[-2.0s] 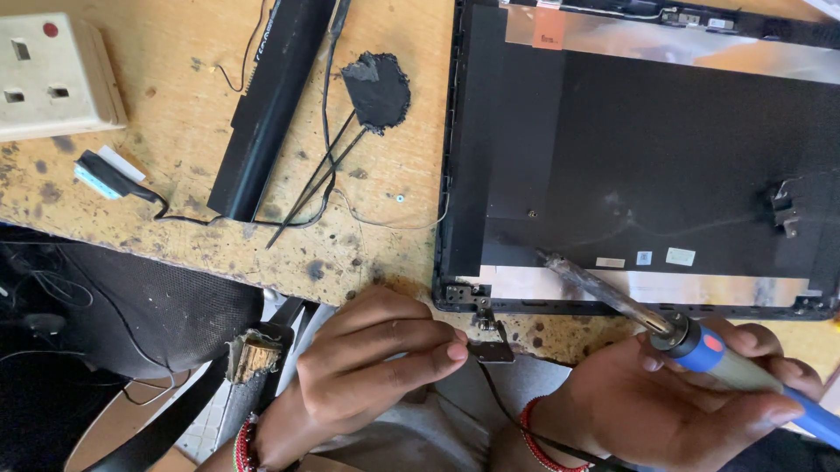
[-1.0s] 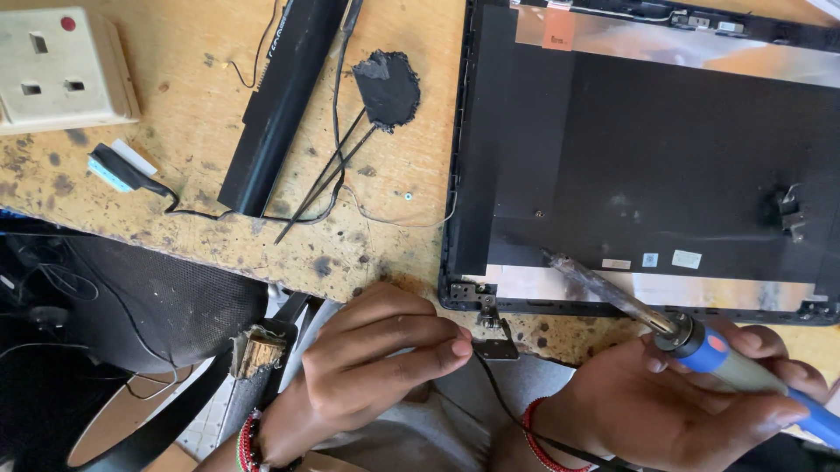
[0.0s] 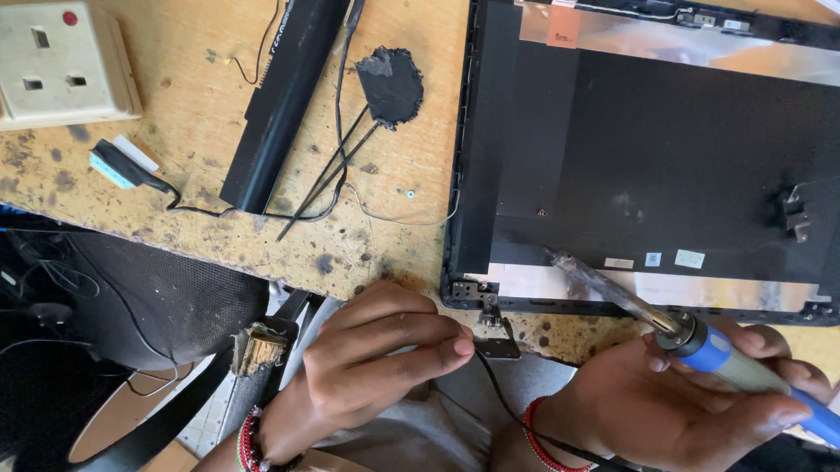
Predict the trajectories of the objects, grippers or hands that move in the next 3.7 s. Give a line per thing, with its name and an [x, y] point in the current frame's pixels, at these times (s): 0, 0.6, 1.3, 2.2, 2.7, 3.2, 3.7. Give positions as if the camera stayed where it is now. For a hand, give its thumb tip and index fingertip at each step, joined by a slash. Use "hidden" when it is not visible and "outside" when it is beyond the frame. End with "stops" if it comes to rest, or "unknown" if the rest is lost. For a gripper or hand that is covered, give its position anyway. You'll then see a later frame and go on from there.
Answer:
blue and grey soldering iron: [703, 347] [705, 346] [708, 345] [617, 343] [616, 349] [636, 346] [618, 342]
black metal laptop hinge: [490, 315] [490, 315] [488, 316] [482, 327] [481, 329] [454, 389] [446, 384]
left hand: [464, 356]/[469, 349] [463, 355]/[465, 348] [467, 352]/[468, 347] [457, 356]/[463, 351] [454, 359]/[460, 354] [448, 404]/[436, 405] [444, 401]/[429, 406]
right hand: [787, 421]/[803, 382] [787, 419]/[800, 379] [756, 424]/[811, 387] [703, 380]/[744, 345] [706, 408]/[746, 360] [729, 393]/[764, 362] [705, 382]/[743, 355]

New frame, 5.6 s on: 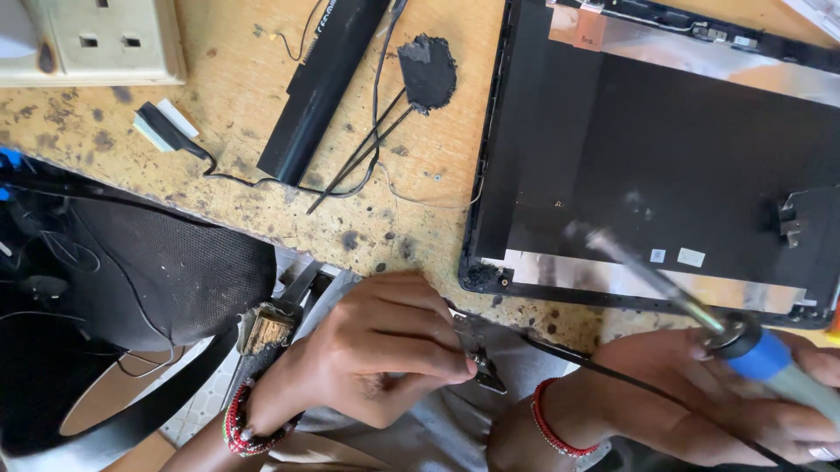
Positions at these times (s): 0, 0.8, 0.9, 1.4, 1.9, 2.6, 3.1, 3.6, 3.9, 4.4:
blue and grey soldering iron: [756, 354] outside outside outside outside outside outside outside outside outside
black metal laptop hinge: [475, 355] [226, 83] [232, 63] [273, 57] [218, 82] [260, 79] stops
black tweezers: [361, 149] [361, 149] [361, 149] [361, 149] [361, 149] [361, 149] [385, 136] [353, 122] [333, 225] [381, 234]
left hand: [471, 371]/[463, 377] [197, 120]/[218, 120] [211, 107]/[226, 117] [228, 107]/[251, 85] [188, 164]/[228, 112] [381, 197]/[355, 180] [363, 151]/[352, 149] [317, 160]/[307, 169] [309, 266]/[325, 233] [369, 267]/[381, 245]
right hand: [743, 442]/[836, 412] outside [826, 463]/outside [815, 441]/outside outside [824, 432]/outside [822, 425]/outside outside outside outside

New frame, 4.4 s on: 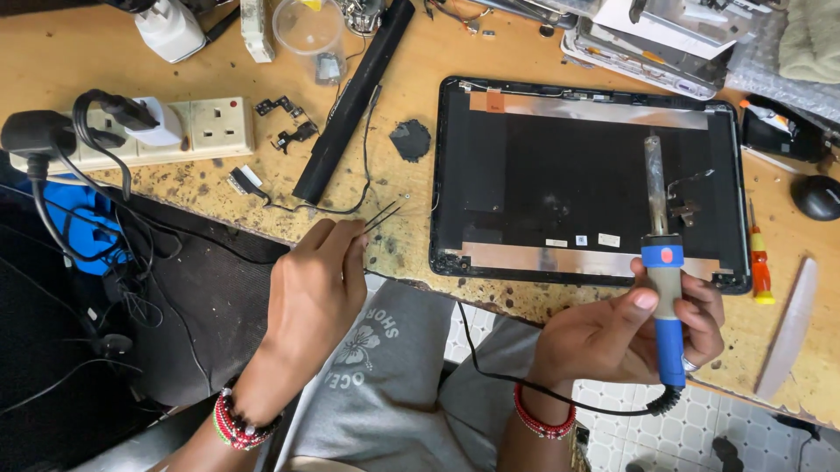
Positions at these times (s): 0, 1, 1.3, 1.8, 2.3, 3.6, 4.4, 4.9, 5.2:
blue and grey soldering iron: [663, 256] [630, 257] [610, 257] [614, 266] [582, 274] [533, 256] stops
black tweezers: [366, 228] [383, 238] [413, 283] [399, 267] [392, 264] stops
tiny silver threaded nut: [407, 195] [431, 227] [458, 273] [444, 253] [437, 251] stops
left hand: [356, 242]/[365, 229] [371, 243]/[380, 239] [397, 289]/[410, 282] [383, 273]/[396, 268] [377, 268]/[391, 266] [373, 264]/[390, 267] stops
right hand: [651, 294]/[676, 307] [642, 299]/[693, 294] [630, 298]/[670, 281] [642, 311]/[689, 301] [629, 302]/[660, 272] [573, 265]/[597, 237] [564, 258]/[568, 250] [566, 259]/[570, 251] [567, 261]/[561, 261]

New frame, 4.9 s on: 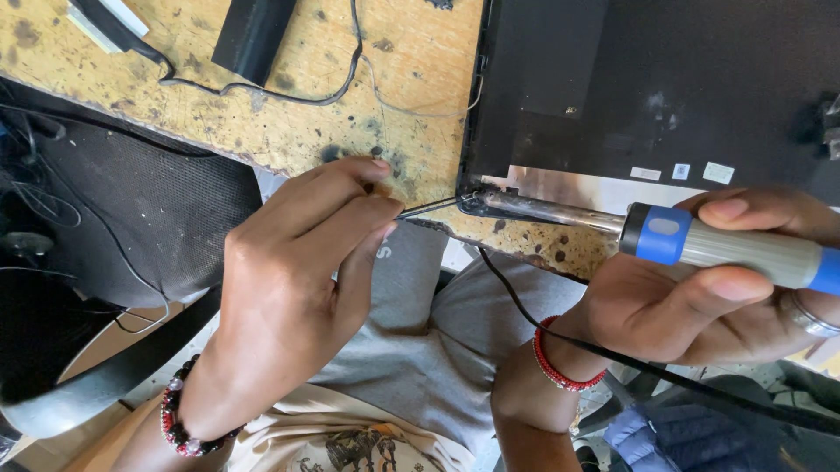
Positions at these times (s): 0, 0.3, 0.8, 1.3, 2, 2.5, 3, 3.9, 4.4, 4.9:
left hand: [378, 215]/[400, 215] [376, 216]/[402, 215] [374, 214]/[400, 217] [376, 211]/[398, 215] [376, 214]/[398, 213] [374, 210]/[396, 210] [378, 214]/[399, 211] [367, 208]/[395, 206] stops
right hand: [757, 274]/[719, 226] [759, 276]/[691, 237] [762, 269]/[707, 233] [758, 274]/[798, 231] [759, 272]/[798, 228] [752, 268]/[787, 233] [763, 275]/[756, 246] [750, 270]/[824, 242] [745, 273]/[838, 244] [743, 279]/[839, 241]

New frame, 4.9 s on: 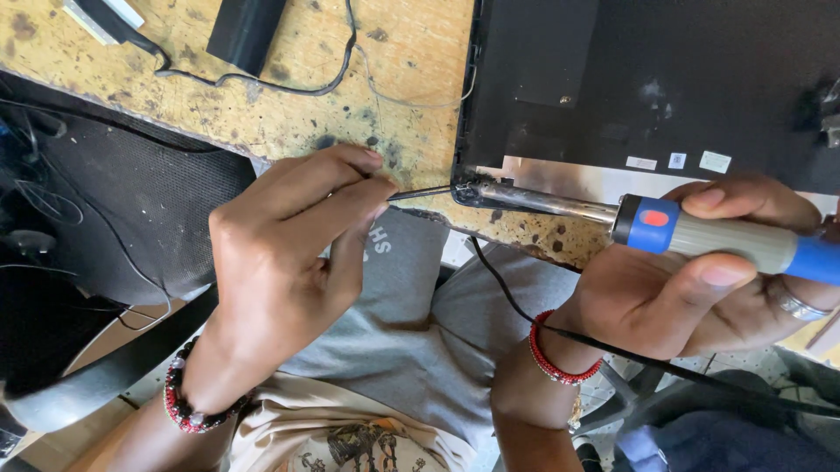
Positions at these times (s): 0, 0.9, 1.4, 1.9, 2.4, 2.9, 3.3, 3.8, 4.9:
black tweezers: [391, 198] [389, 201] [382, 228] [382, 216] [385, 212] stops
left hand: [360, 195]/[392, 191] [363, 198]/[388, 197] [364, 237]/[375, 232] [355, 224]/[373, 218] [359, 222]/[380, 213] [355, 222]/[376, 209] stops
right hand: [739, 263]/[834, 222] [741, 269]/outside [743, 274]/outside [741, 268]/outside [740, 274]/[839, 218] [736, 274]/[832, 220] [727, 277]/[809, 247] [726, 268]/[810, 219] [756, 277]/[819, 217]

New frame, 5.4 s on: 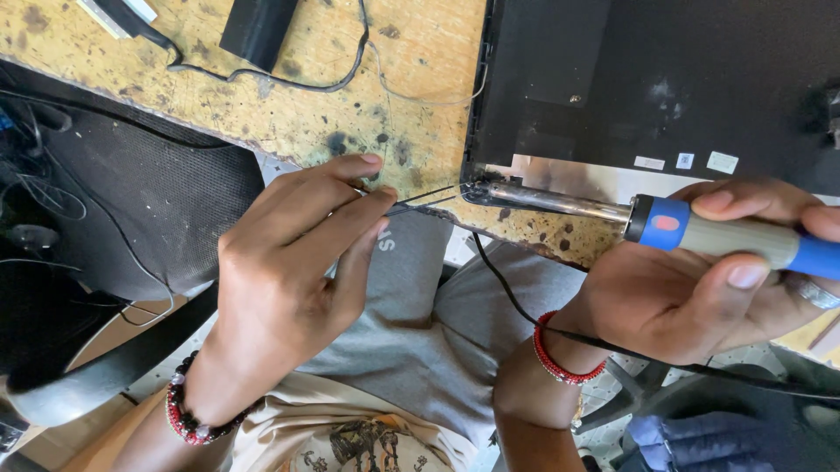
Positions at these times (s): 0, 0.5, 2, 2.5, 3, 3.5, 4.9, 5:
blue and grey soldering iron: [664, 223] [665, 223] [654, 240] [674, 248] [666, 243] [674, 237] stops
left hand: [372, 214]/[389, 202] [372, 214]/[389, 205] [366, 208]/[388, 203] [368, 208]/[389, 197] [370, 205]/[395, 197] [366, 215]/[388, 206] [357, 211]/[383, 216] [355, 211]/[381, 216]
right hand: [753, 265]/[812, 222] [746, 263]/[821, 228] [745, 300]/[813, 247] [758, 312]/[782, 254] [755, 299]/[836, 237] [766, 288]/outside [757, 282]/outside [758, 285]/outside

